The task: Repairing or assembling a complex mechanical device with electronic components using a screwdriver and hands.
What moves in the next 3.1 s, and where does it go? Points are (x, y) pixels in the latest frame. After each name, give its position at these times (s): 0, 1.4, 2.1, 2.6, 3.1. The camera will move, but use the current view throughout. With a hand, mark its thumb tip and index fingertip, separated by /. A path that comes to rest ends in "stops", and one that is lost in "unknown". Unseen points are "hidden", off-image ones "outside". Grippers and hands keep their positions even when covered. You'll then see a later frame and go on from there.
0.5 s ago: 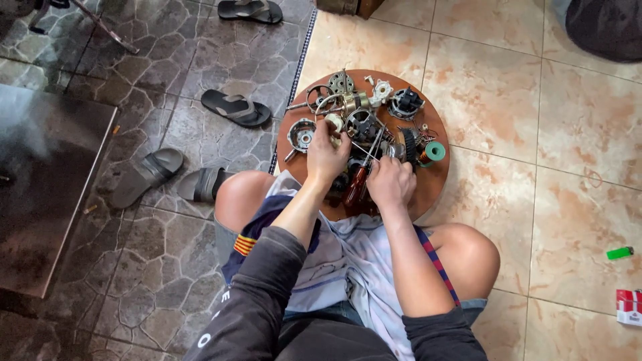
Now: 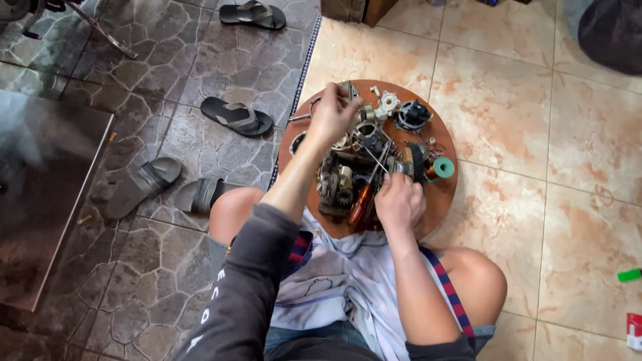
gray motor housing with black cap: (412, 115) (403, 119) (411, 123) (372, 160) (347, 141)
long screwdriver with dark handle: (381, 165) hidden (427, 96) (419, 144) (411, 198)
left hand: (368, 102)/(350, 98) (362, 139)/(349, 124) (386, 116)/(372, 115) (376, 165)/(374, 145) (350, 146)/(344, 137)
right hand: (387, 175)/(393, 186) (396, 131)/(409, 108) (403, 140)/(430, 112) (398, 185)/(407, 156) (428, 212)/(417, 200)

